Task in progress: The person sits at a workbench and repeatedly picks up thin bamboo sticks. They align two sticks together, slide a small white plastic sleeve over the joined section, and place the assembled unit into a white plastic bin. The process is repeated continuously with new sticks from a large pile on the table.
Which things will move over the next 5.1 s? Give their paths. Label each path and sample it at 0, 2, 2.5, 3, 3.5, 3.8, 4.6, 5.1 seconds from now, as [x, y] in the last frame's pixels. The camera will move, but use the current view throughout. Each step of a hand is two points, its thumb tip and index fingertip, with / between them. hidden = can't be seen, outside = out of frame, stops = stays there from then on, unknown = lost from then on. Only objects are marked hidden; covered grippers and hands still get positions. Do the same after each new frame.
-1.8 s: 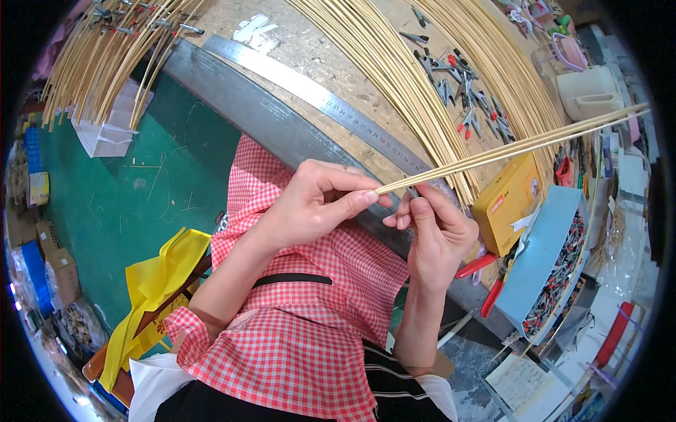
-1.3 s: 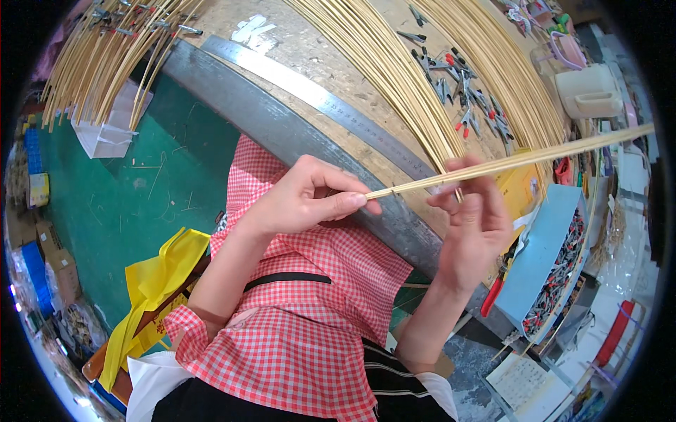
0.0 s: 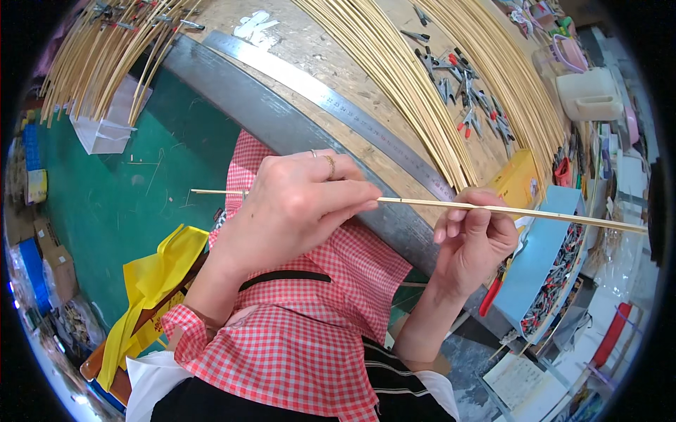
bundle of thin bamboo sticks: [420, 202] [393, 175] [388, 183] [394, 205] [399, 224] [399, 230] [393, 199] [384, 209]
small metal spring clip: [245, 195] [224, 208] [227, 204] hidden hidden hidden hidden hidden
red-tipped metal spring clip: hidden [396, 192] [394, 193] [386, 211] [388, 221] [388, 227] [365, 221] hidden
left hand: [361, 205]/[369, 192] [363, 179]/[369, 172] [362, 181]/[367, 178] [368, 209]/[368, 212] [366, 225]/[367, 226] [367, 232]/[370, 231] [356, 194]/[358, 198] [356, 197]/[365, 176]
right hand: [477, 209]/[468, 195] [397, 205]/[394, 184] [394, 205]/[394, 189] [391, 215]/[388, 199] [395, 223]/[389, 206] [394, 229]/[389, 208] [446, 202]/[443, 187] [353, 205]/[348, 194]

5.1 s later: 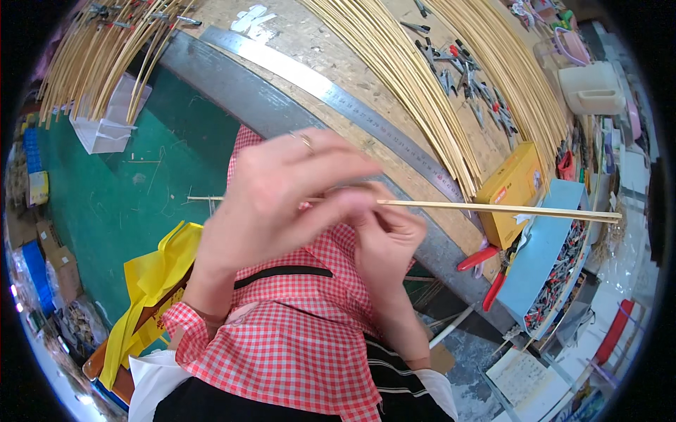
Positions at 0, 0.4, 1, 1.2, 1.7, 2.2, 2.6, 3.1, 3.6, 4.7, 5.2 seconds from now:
bundle of thin bamboo sticks: [386, 203] [379, 197] [391, 212] [392, 209] [390, 207] [392, 210] [383, 199] [378, 186] [378, 186] [380, 202] [370, 222]
small metal spring clip: hidden [195, 218] [207, 207] [209, 207] [200, 210] [198, 208] [190, 204] [184, 203] [186, 211] [187, 201] [148, 161]
red-tipped metal spring clip: hidden hidden hidden hidden hidden hidden hidden [249, 194] [253, 199] [259, 200] [348, 231]
small metal spring clip: hidden hidden hidden hidden hidden hidden hidden [469, 155] [440, 193] [395, 212] [501, 247]
left hand: [356, 190]/[365, 168] [363, 205]/[368, 192] [379, 213]/[380, 215] [377, 207]/[377, 214] [373, 205]/[371, 209] [375, 210]/[374, 212] [372, 202]/[371, 202] [365, 186]/[368, 185] [366, 185]/[369, 186] [373, 204]/[378, 200] [239, 109]/[260, 89]
right hand: [353, 198]/[349, 187] [426, 199]/[424, 185] [443, 211]/[437, 204] [462, 204]/[444, 191] [475, 119]/[480, 110] [476, 124]/[480, 122] [484, 125]/[487, 122] [477, 165]/[481, 155] [440, 201]/[450, 176] [404, 219]/[409, 192] [536, 237]/[524, 238]

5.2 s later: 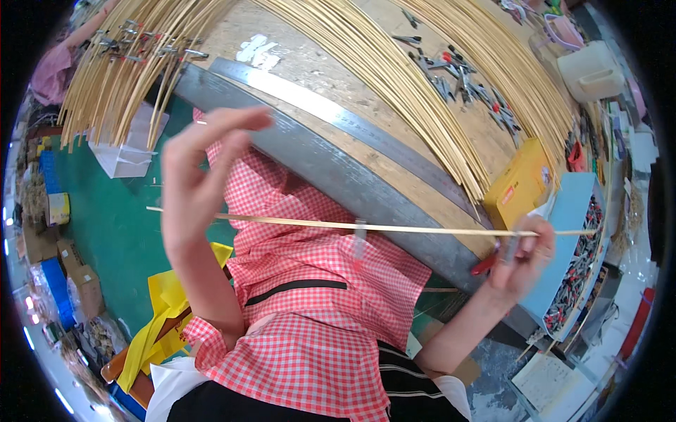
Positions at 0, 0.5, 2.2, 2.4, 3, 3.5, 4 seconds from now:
bundle of thin bamboo sticks: [364, 227] [271, 170] [125, 12] [125, 12] hidden hidden hidden
small metal spring clip: [168, 183] [140, 153] hidden hidden hidden hidden hidden
red-tipped metal spring clip: [359, 243] [241, 181] hidden hidden hidden hidden hidden
small metal spring clip: [511, 247] [558, 254] hidden hidden hidden hidden hidden
left hand: [245, 135]/[263, 115] [170, 143]/[169, 129] [271, 135]/[282, 113] [317, 156]/[331, 138] [311, 155]/[324, 139] [310, 157]/[327, 141] [330, 157]/[345, 135]
right hand: [546, 232]/[534, 235] [577, 248]/[571, 247] [520, 110]/[521, 109] [526, 114]/[528, 117] [527, 121]/[529, 118] [540, 115]/[540, 115] [550, 215]/[545, 226]

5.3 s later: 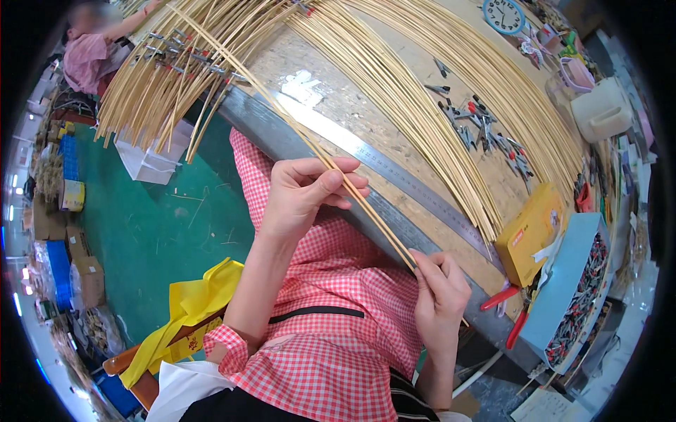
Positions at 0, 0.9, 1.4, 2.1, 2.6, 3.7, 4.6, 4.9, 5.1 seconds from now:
bundle of thin bamboo sticks: [322, 156] [331, 169] [339, 167] [336, 165] [329, 166] [320, 154] [347, 178] [352, 175] [401, 209]
left hand: [338, 170]/[351, 162] [347, 184]/[358, 183] [356, 186]/[366, 184] [356, 182]/[367, 181] [343, 171]/[354, 165] [336, 166]/[349, 157] [363, 189]/[372, 189] [368, 196]/[377, 193] [381, 210]/[390, 188]
right hand: [421, 273]/[417, 253] [467, 221]/[471, 221] [465, 246]/[466, 238] [546, 306]/[540, 306] [451, 283]/[446, 287] [450, 271]/[452, 266] [402, 262]/[407, 252] [396, 266]/[400, 261] [410, 253]/[411, 249]

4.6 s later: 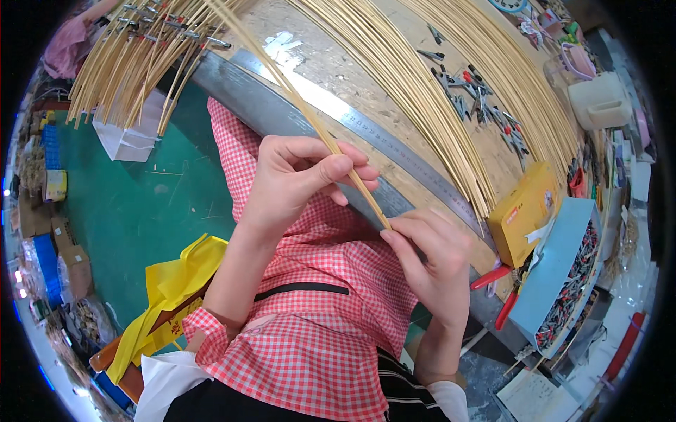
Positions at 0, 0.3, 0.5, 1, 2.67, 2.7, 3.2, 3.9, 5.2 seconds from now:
bundle of thin bamboo sticks: [330, 142] [335, 139] [390, 178] [590, 235] [495, 82] [494, 83] [511, 128] [514, 147] [428, 211]
small metal spring clip: hidden hidden hidden hidden hidden hidden [439, 181] [432, 182] [266, 209]
left hand: [348, 155]/[358, 156] [354, 163]/[363, 160] [369, 179]/[379, 154] [473, 223]/[500, 206] [356, 154]/[365, 144] [358, 156]/[367, 146] [381, 182]/[394, 171] [381, 189]/[392, 179] [384, 219]/[396, 202]
right hand: [391, 237]/[396, 227] [384, 241]/[388, 236] [401, 227]/[401, 223] [598, 235]/[583, 196] [477, 118]/[475, 111] [480, 121]/[477, 114] [441, 189]/[433, 169] [431, 194]/[427, 177] [470, 221]/[470, 201]

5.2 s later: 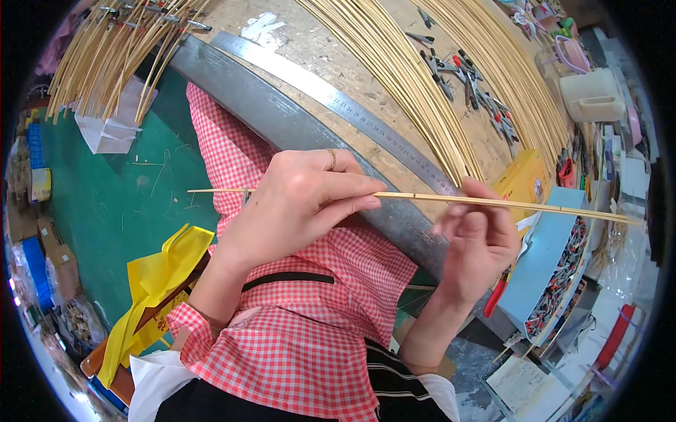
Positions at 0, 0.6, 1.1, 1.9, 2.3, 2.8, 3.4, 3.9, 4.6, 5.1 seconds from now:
bundle of thin bamboo sticks: [417, 196] [422, 217] [414, 149] [400, 159] [400, 180] [396, 184] [404, 209] [390, 204] [395, 225] [368, 169]
small metal spring clip: [246, 197] [248, 204] [230, 197] [234, 199] [239, 204] [235, 199] [228, 207] [213, 202] [213, 207] [184, 208]
dark metal spring clip: hidden hidden [471, 98] [456, 154] [401, 193] [397, 192] hidden hidden hidden [232, 193]
left hand: [371, 206]/[383, 187] [382, 216]/[391, 209] [354, 166]/[358, 168] [358, 168]/[363, 166] [374, 182]/[378, 175] [370, 186]/[376, 178] [366, 203]/[384, 177] [369, 210]/[374, 197] [381, 223]/[382, 225] [352, 171]/[354, 176]
right hand: [461, 207]/[461, 187] [435, 217]/[436, 207] [474, 110]/[480, 106] [455, 173]/[455, 153] [398, 208]/[396, 180] [395, 208]/[400, 181] [385, 206]/[382, 197] [403, 211]/[400, 199] [428, 234]/[433, 216] [446, 77]/[451, 72]

